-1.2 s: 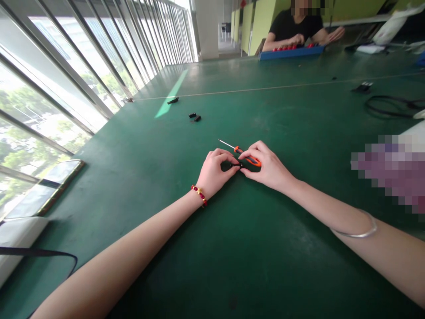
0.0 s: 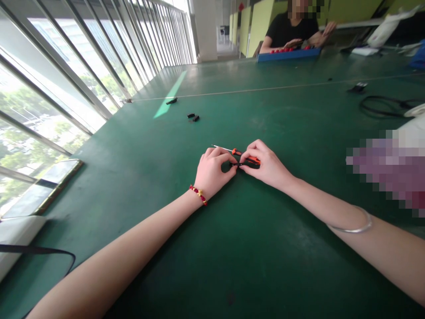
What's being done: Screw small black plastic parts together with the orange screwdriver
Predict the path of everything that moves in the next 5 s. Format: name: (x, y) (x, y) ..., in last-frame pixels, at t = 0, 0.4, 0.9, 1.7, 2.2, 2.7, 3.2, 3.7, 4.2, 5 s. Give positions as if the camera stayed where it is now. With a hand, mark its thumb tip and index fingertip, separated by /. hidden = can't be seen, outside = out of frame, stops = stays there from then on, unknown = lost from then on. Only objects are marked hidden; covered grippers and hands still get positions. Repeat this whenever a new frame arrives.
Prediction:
orange and black screwdriver: (240, 154) (240, 155) (243, 151) (242, 154) (242, 153) (241, 153) (241, 152) (242, 165) (261, 164) (262, 170)
small black plastic part: (237, 165) (238, 166) (237, 167) (106, 171) (102, 172) (103, 171) (104, 171) (153, 159) (222, 154) (228, 158)
left hand: (235, 166)/(236, 165) (235, 168)/(236, 168) (235, 171)/(236, 171) (109, 175)/(104, 175) (97, 173)/(92, 171) (103, 174)/(98, 172) (104, 173)/(100, 171) (153, 165)/(150, 162) (222, 155)/(224, 153) (227, 161)/(229, 159)
right hand: (243, 166)/(242, 164) (242, 168)/(242, 165) (252, 162)/(243, 159) (248, 163)/(243, 162) (247, 163)/(243, 162) (248, 164)/(243, 162) (247, 164)/(243, 161) (241, 172)/(240, 167) (257, 172)/(258, 169) (257, 173)/(261, 173)

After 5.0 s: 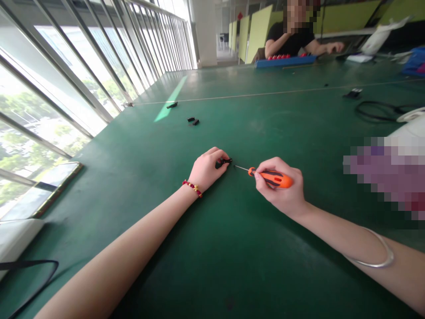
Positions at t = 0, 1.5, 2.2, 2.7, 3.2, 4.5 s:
right hand: (256, 176)/(259, 176) (260, 170)/(264, 170) (256, 173)/(261, 169) (257, 174)/(267, 160) (256, 175)/(262, 161) (257, 173)/(264, 162)

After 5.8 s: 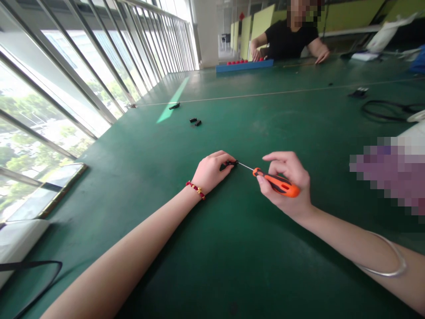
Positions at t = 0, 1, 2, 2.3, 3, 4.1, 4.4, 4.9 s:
orange and black screwdriver: (264, 176) (262, 169) (261, 168) (263, 169) (250, 135) (252, 136) stops
right hand: (258, 177)/(264, 165) (259, 177)/(263, 159) (261, 179)/(266, 164) (261, 177)/(269, 162) (241, 115)/(255, 123) (246, 115)/(258, 123) (247, 118)/(254, 125) (247, 127)/(253, 119)

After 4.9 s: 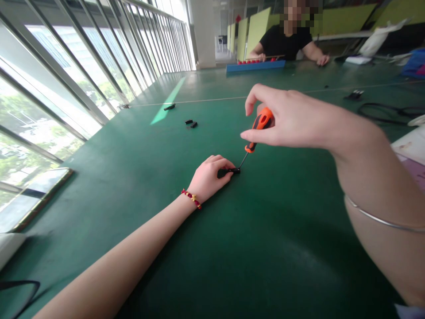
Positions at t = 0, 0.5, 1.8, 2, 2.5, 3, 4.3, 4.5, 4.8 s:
right hand: (245, 132)/(253, 122) (247, 125)/(251, 126) (248, 127)/(247, 126) (244, 125)/(252, 132) (246, 129)/(246, 122) (248, 127)/(251, 126) (248, 131)/(248, 126) (249, 126)/(251, 128) (248, 127)/(253, 132)

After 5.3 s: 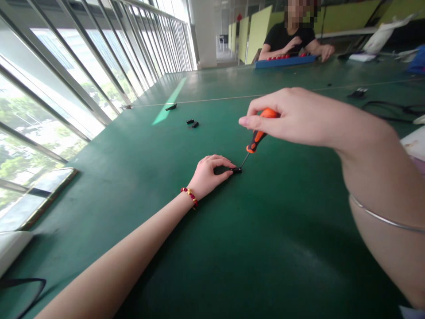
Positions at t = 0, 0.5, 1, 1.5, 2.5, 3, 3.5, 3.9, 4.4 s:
left hand: (232, 172)/(236, 169) (232, 173)/(234, 170) (231, 172)/(234, 169) (236, 177)/(230, 176) (233, 174)/(236, 173) stops

